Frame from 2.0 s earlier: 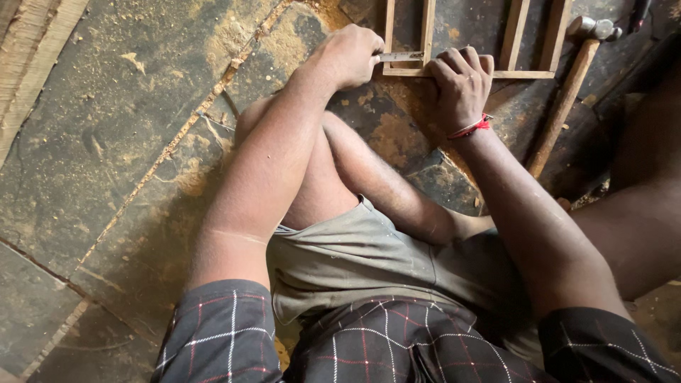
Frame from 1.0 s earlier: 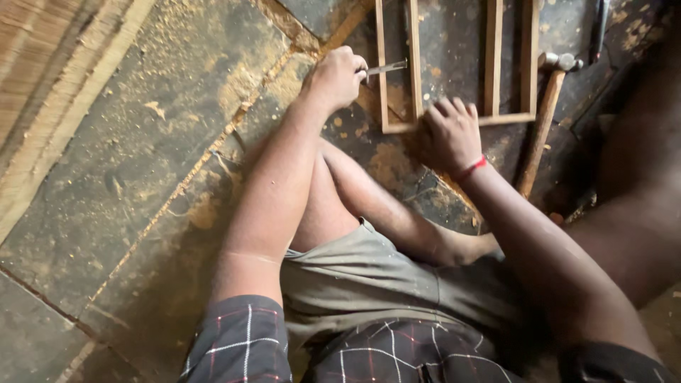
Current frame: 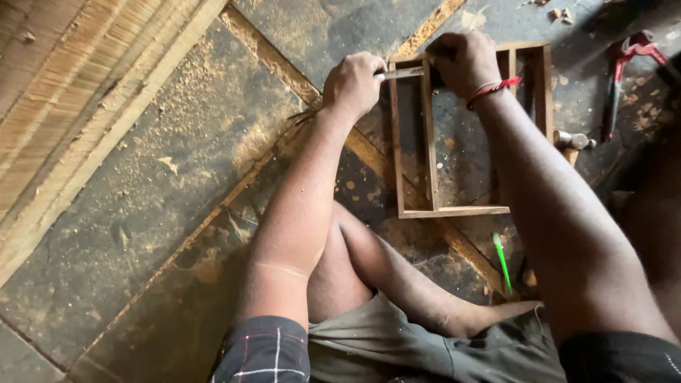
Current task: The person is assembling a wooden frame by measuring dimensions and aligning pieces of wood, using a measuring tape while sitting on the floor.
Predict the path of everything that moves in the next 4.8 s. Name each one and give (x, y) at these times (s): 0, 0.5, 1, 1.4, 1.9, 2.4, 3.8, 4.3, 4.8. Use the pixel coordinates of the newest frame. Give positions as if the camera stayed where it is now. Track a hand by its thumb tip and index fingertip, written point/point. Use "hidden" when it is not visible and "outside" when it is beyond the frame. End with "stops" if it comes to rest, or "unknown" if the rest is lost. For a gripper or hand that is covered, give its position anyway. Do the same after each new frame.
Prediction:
measuring tape: (387, 74) (393, 71) (395, 68) (394, 69) (395, 71) (395, 71) (412, 107) (392, 97) (376, 72)
left hand: (379, 74)/(381, 71) (380, 73)/(386, 64) (379, 69)/(384, 66) (380, 64)/(383, 64) (380, 60)/(383, 70) (380, 65)/(377, 76) (437, 96)/(429, 40) (382, 97)/(379, 100) (356, 72)/(358, 70)
right hand: (431, 55)/(433, 46) (431, 54)/(438, 47) (437, 59)/(440, 51) (436, 64)/(417, 58) (440, 89)/(414, 58) (440, 106)/(415, 58) (417, 117)/(416, 105) (454, 83)/(453, 82) (438, 73)/(437, 54)

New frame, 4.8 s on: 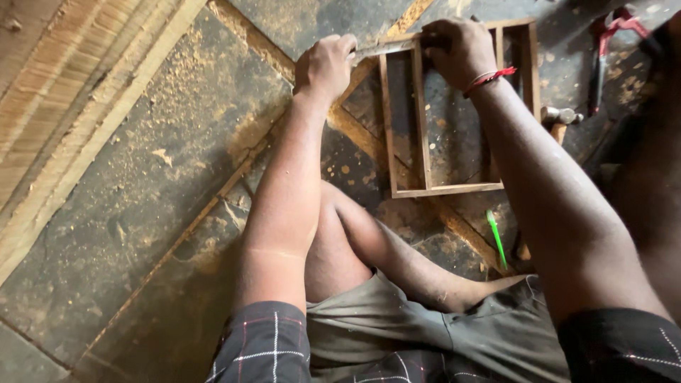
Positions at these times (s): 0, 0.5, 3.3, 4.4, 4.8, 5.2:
measuring tape: (366, 52) (370, 47) (382, 56) (385, 49) (387, 43) (383, 39)
rectangular wooden frame: (462, 109) (464, 102) (457, 95) stops
wooden divider strip: (421, 115) (421, 115) (418, 120) (417, 96) (419, 90) (417, 99)
left hand: (346, 54)/(349, 52) (347, 46)/(354, 48) (376, 60)/(370, 53) (378, 51)/(371, 43) (376, 40)/(371, 48) (377, 32)/(369, 47)
right hand: (427, 49)/(425, 30) (427, 46)/(425, 32) (401, 55)/(406, 50) (417, 99)/(425, 67) (414, 92)/(424, 60) (414, 37)/(411, 26)

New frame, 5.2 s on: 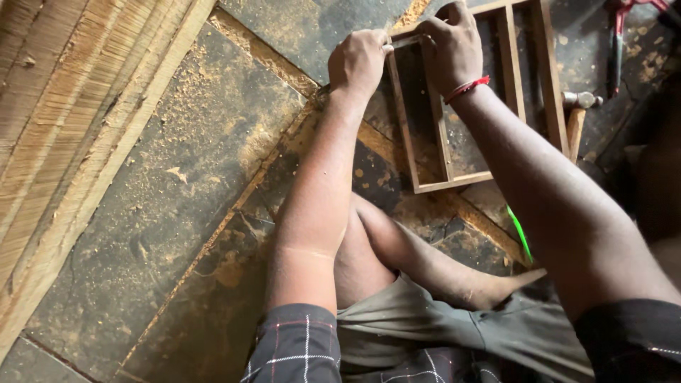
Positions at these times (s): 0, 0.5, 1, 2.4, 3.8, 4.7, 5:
measuring tape: (392, 44) (391, 45) (392, 46) (391, 46) (388, 51) (387, 53) (386, 56)
left hand: (385, 38)/(378, 53) (379, 41)/(377, 49) (374, 42)/(377, 52) (372, 44)/(376, 49) (376, 53)/(377, 51) (376, 58)/(377, 52) (381, 61)/(378, 56)
right hand: (426, 40)/(422, 29) (431, 43)/(441, 29) (425, 49)/(433, 47) (426, 49)/(431, 47) (424, 55)/(429, 44) (421, 58)/(426, 50) unknown

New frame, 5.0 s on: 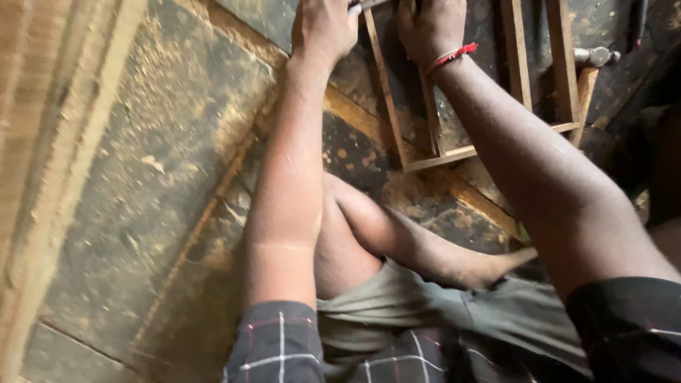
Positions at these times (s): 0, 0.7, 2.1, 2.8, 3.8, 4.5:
measuring tape: (362, 4) (367, 2) (355, 133) (361, 147) (353, 136) (421, 173)
rectangular wooden frame: (475, 63) (475, 63) (446, 95) (420, 90) (428, 72) (386, 109)
wooden divider strip: (421, 75) (423, 73) (342, 103) stops
left hand: (356, 11)/(353, 4) (354, 7)/(354, 6) (359, 128)/(361, 123) (365, 145)/(363, 139) (361, 128)/(360, 122) (411, 149)/(403, 136)

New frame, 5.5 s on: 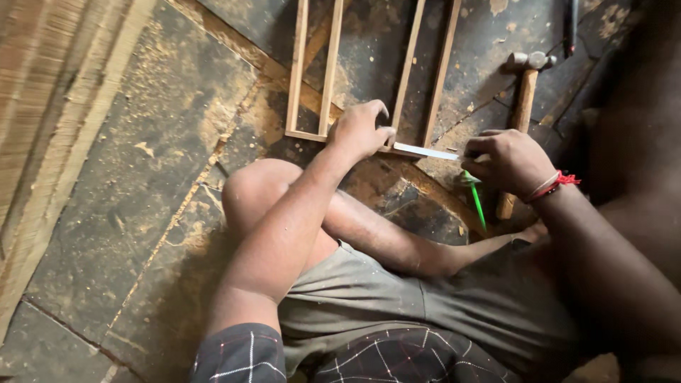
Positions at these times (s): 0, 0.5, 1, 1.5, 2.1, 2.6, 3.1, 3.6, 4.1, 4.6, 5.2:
wooden divider strip: (408, 64) (431, 16) (431, 33) (446, 65) (462, 59) (464, 63) (467, 67) (473, 69) (470, 71) (473, 71) (492, 58)
right hand: (465, 164)/(472, 158) (463, 160)/(471, 154) (464, 159)/(470, 152) (465, 159)/(469, 152) (464, 161)/(446, 147) (462, 162)/(443, 150) (466, 163)/(444, 151) (464, 164)/(443, 151) (462, 163)/(439, 149) stops

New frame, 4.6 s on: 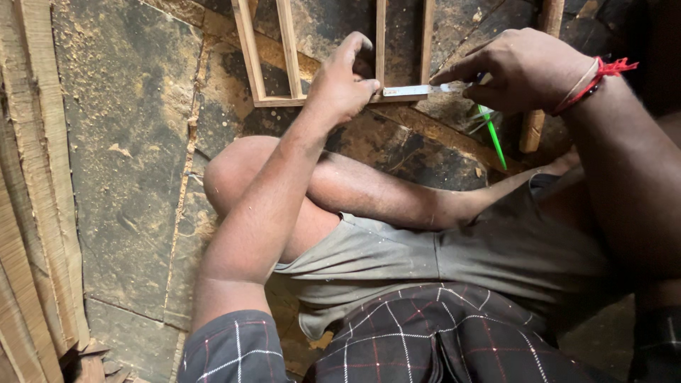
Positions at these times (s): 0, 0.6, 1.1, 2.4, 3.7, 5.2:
wooden divider strip: (381, 39) (394, 18) (379, 20) (368, 20) (381, 21) (381, 25)
left hand: (376, 84)/(371, 52) (383, 72)/(375, 40) (390, 68)/(373, 62) (375, 51)/(360, 43) (386, 49)/(368, 42) (388, 60)/(372, 53)
right hand: (468, 94)/(439, 80) (468, 98)/(437, 87) (465, 108)/(433, 96) (473, 99)/(448, 81) (470, 92)/(441, 78) (473, 85)/(442, 75)

